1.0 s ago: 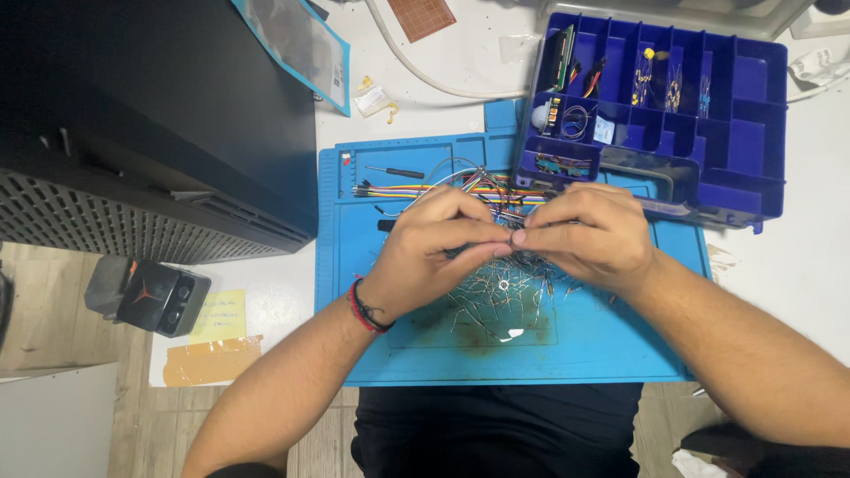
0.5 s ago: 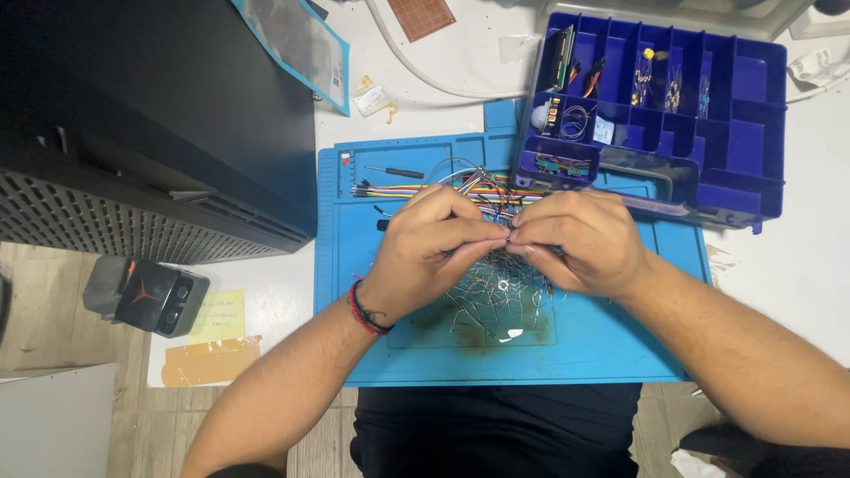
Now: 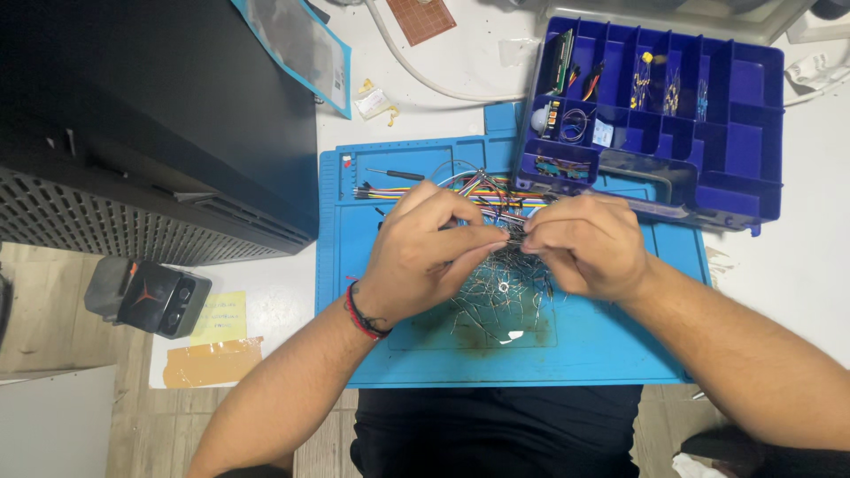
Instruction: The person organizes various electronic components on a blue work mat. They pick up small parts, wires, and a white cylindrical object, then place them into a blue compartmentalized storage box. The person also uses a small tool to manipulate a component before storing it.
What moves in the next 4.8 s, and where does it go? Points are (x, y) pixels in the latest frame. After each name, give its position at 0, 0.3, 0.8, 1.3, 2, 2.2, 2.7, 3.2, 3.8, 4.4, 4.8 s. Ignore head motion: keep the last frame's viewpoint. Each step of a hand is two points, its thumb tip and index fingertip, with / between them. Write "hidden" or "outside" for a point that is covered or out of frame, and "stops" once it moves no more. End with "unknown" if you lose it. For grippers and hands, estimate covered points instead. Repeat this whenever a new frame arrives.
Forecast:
small resistor: (517, 242) (504, 231) (501, 237) (503, 236) (498, 227) (500, 224) hidden hidden hidden hidden hidden
left hand: (495, 239)/(503, 236) (488, 226)/(503, 223) (491, 230)/(497, 231) (491, 232)/(500, 229) (488, 232)/(491, 227) (485, 229)/(484, 224) (471, 216)/(465, 218) (479, 267)/(479, 241) (471, 236)/(468, 233) (474, 238)/(465, 237) (474, 230)/(470, 232)
right hand: (524, 237)/(528, 245) (527, 242)/(534, 224) (512, 230)/(514, 231) (512, 228)/(513, 232) (505, 219)/(508, 217) (500, 225)/(516, 222) (712, 89)/(723, 73) (657, 97)/(657, 97) (514, 229)/(526, 233) (516, 220)/(520, 220) (515, 220)/(514, 217)

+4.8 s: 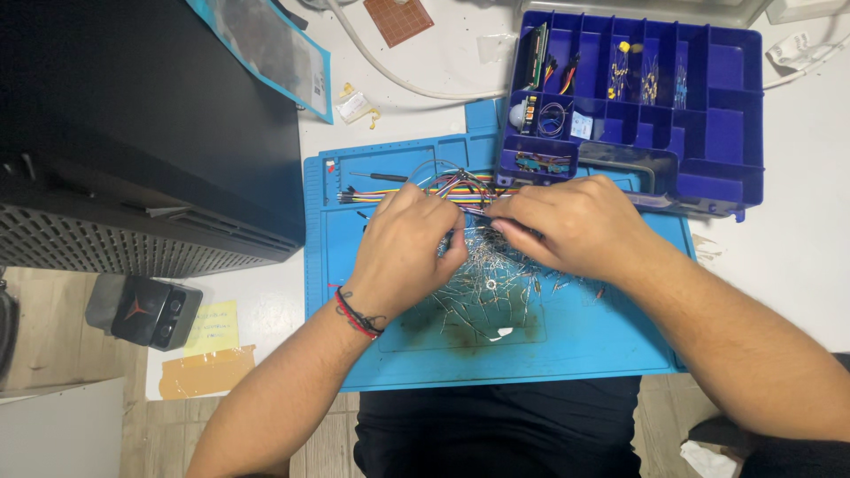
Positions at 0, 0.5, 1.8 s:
left hand: (458, 231)/(454, 232) (463, 225)/(470, 216) (474, 218)/(465, 203)
right hand: (496, 218)/(495, 215) (488, 229)/(488, 215) (499, 219)/(524, 199)

